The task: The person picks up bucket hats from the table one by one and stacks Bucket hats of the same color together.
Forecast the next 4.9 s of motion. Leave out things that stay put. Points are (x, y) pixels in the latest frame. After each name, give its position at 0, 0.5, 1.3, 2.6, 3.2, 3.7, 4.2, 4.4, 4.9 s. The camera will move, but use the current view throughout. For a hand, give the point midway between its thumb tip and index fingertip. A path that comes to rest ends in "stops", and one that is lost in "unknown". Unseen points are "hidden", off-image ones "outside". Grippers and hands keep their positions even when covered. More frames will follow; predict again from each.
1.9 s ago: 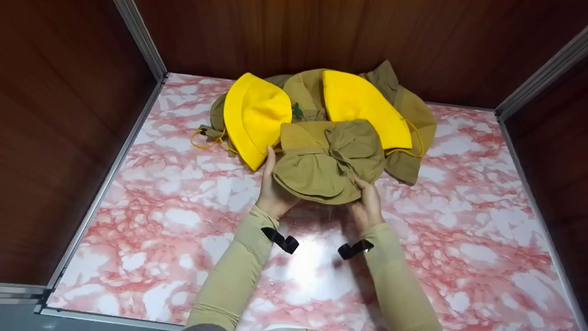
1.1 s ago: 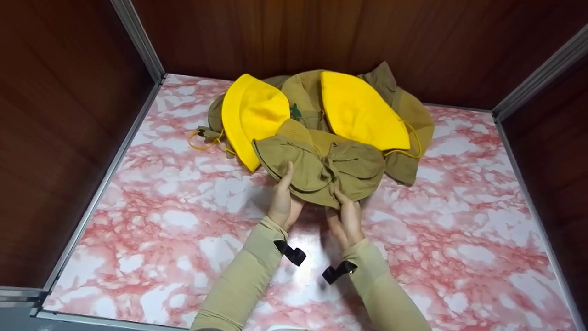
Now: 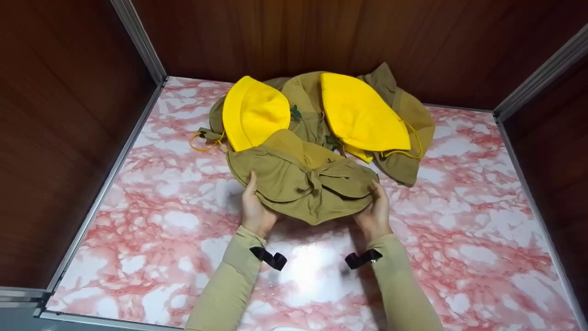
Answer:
olive bucket hat with bow: (303, 178) (298, 186) (290, 206) (250, 224) (250, 225) (249, 222) (261, 223) stops
left hand: (267, 162) (258, 167) (240, 174) (185, 198) (184, 204) (183, 200) (200, 180) (224, 168) (244, 144)
right hand: (371, 175) (375, 176) (366, 178) (335, 211) (332, 218) (327, 219) (330, 214) (333, 213) (337, 211)

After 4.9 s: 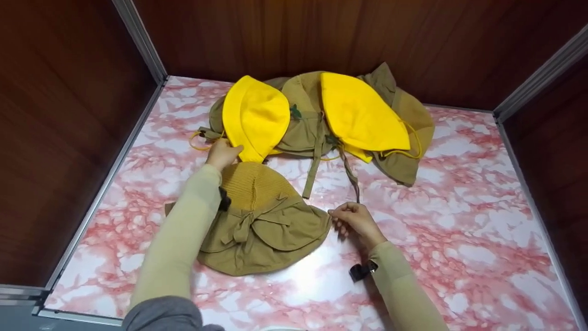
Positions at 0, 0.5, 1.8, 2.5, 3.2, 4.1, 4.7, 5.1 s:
yellow bucket hat: (255, 118) (256, 118) (261, 114) (305, 115) (335, 146) (363, 167) (373, 171) (377, 182)
left hand: (243, 143) (251, 142) (255, 118) (291, 124) (344, 165) (334, 162) (323, 159) (322, 156)
right hand: (336, 210) (336, 210) (336, 210) (338, 194) (378, 154) (405, 177) (420, 185) (429, 192)

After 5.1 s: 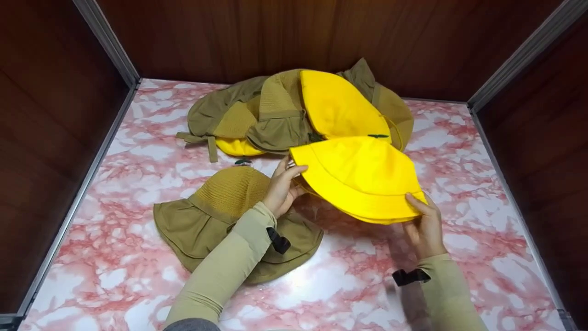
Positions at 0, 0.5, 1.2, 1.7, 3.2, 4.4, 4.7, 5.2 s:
yellow bucket hat: (362, 178) (378, 191) (388, 216) (385, 221) (386, 224) (381, 215) stops
left hand: (306, 155) (320, 173) (338, 201) (339, 207) (335, 212) stops
right hand: (412, 185) (429, 193) (437, 213) (430, 216) (424, 208) (395, 131) (391, 135) (387, 134)

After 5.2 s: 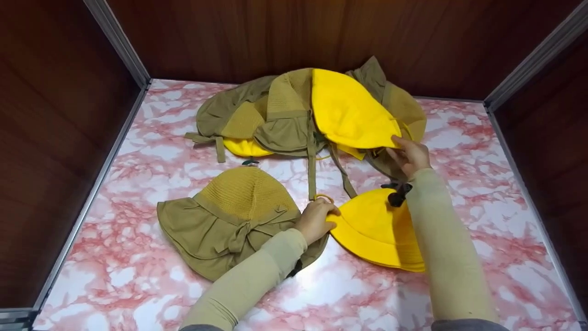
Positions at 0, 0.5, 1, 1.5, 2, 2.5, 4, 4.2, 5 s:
yellow bucket hat: (353, 110) (343, 116) (336, 128) (332, 144) (332, 147) (344, 161) (363, 154) (358, 154) (346, 157)
left hand: (343, 215) (343, 210) (343, 173) (331, 162) (327, 163) (334, 165) (324, 162) (327, 162) (321, 160)
right hand: (398, 134) (381, 142) (361, 163) (343, 179) (344, 176) (364, 164) (380, 162) (374, 165) (374, 171)

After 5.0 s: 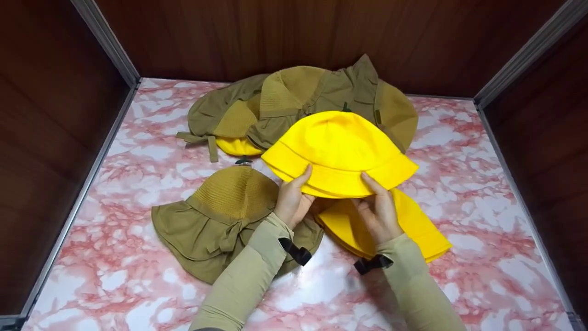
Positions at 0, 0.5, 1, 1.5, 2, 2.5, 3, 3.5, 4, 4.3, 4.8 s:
yellow bucket hat: (339, 154) (340, 159) (356, 170) (379, 185) (389, 197) (391, 211) (388, 221) (385, 223) stops
left hand: (315, 158) (316, 159) (322, 164) (322, 163) (333, 174) (340, 188) (341, 196) (340, 198) (339, 200) (339, 201) (298, 151)
right hand: (368, 168) (382, 170) (396, 183) (426, 193) (447, 200) (450, 213) (444, 221) (442, 223) (447, 224) (446, 220) (427, 197)

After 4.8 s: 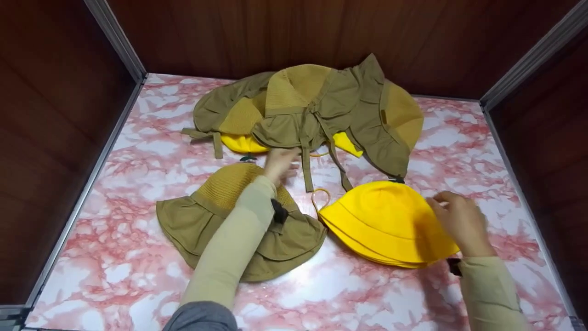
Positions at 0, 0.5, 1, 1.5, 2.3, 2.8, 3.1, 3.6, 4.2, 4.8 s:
olive bucket hat with long straps: (308, 106) (308, 106) (309, 106) (310, 112) (327, 136) (329, 134) (329, 133) (329, 132) (316, 142) (309, 153)
left hand: (303, 149) (280, 141) (286, 136) (302, 138) (317, 152) (324, 146) (321, 150) (314, 161) (293, 168) (277, 169)
right hand: (432, 198) (370, 175) (342, 155) (342, 138) (353, 137) (346, 144) (343, 148) (353, 152) (366, 152) (380, 147)

